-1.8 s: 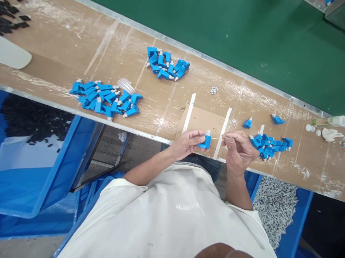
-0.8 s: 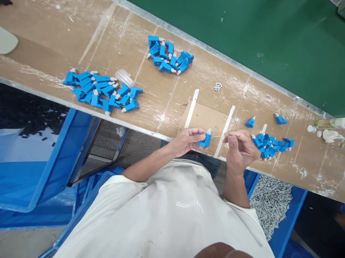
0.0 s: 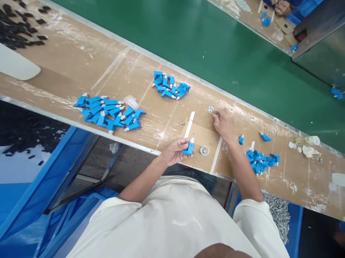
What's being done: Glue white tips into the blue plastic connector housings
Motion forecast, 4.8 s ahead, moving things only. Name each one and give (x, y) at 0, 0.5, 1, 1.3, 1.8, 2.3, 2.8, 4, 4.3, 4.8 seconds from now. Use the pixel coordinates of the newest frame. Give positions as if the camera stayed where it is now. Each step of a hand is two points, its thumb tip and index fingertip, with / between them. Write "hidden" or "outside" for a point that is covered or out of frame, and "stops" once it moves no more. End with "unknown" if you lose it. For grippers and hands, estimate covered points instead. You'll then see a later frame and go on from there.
blue connector housing: (189, 148) (193, 149) (196, 149) (205, 154) (203, 152) (205, 148) (205, 150) (206, 161) (205, 159) (205, 158)
small white tip: hidden hidden (215, 143) (215, 153) (213, 152) (226, 146) (229, 148) (213, 157) (212, 156) (211, 155)
left hand: (189, 146)/(189, 144) (191, 145)/(192, 145) (197, 147)/(197, 144) (207, 152)/(204, 148) (205, 151)/(202, 147) (203, 147)/(204, 142) (202, 150)/(204, 144) (209, 160)/(206, 153) (208, 158)/(205, 152) (207, 156)/(204, 151)
right hand: (215, 115)/(212, 113) (214, 114)/(211, 116) (218, 144)/(215, 141) (219, 156)/(216, 150) (217, 154)/(214, 149) (231, 144)/(229, 143) (226, 151)/(228, 144) (216, 159)/(213, 158) (214, 158)/(212, 158) (213, 157)/(212, 157)

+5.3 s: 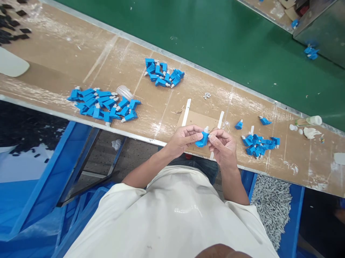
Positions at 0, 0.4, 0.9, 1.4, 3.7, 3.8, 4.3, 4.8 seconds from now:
blue connector housing: (265, 120) (265, 120) (265, 120) (265, 120) (278, 124) (270, 126) (211, 132) (206, 145)
left hand: (205, 135)/(202, 134) (204, 135)/(202, 133) (204, 136)/(202, 133) (204, 137)/(202, 137) (154, 76)/(148, 70) (193, 102)/(187, 94) (220, 131)/(212, 127) (211, 140)/(207, 133)
right hand: (210, 136)/(210, 138) (209, 136)/(209, 137) (204, 136)/(207, 137) (207, 138)/(205, 131) (268, 117)/(266, 121) (261, 126)/(260, 122) (232, 134)/(233, 125) unknown

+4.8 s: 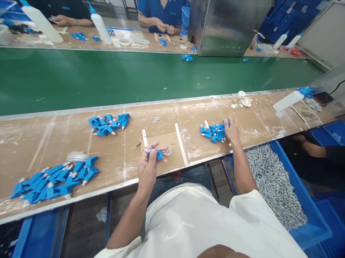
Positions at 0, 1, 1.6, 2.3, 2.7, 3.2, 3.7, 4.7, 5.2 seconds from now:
blue connector housing: (157, 154) (136, 155) (125, 154) (113, 183) (105, 206) (76, 230) (38, 238) hidden hidden
left hand: (155, 148)/(158, 145) (140, 155)/(144, 151) (129, 153)/(133, 151) (117, 178)/(115, 172) (117, 200)/(111, 191) (110, 226)/(98, 222) (102, 205)/(98, 210) unknown

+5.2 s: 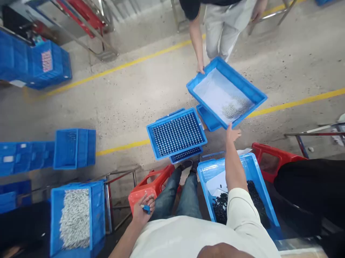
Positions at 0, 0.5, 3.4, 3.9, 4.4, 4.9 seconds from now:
blue connector housing: (146, 209) (145, 204) (154, 195) (158, 194) stops
blue tray with paper liner and white tips: (226, 93) (213, 79) (160, 139) stops
right hand: (229, 126)/(232, 128) (227, 120)/(228, 121) (156, 194)/(158, 191) (159, 193)/(160, 190) stops

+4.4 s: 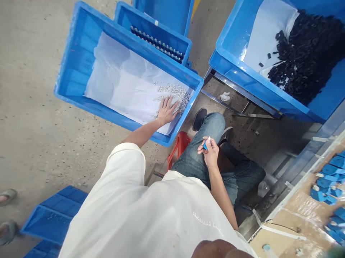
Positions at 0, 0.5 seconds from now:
left hand: (179, 112)/(178, 102) (180, 111)/(176, 115)

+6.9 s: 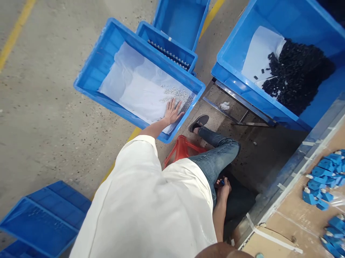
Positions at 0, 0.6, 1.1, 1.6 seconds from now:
left hand: (183, 113)/(180, 102) (183, 109)/(185, 110) (182, 102)/(180, 108) (164, 88)/(162, 101)

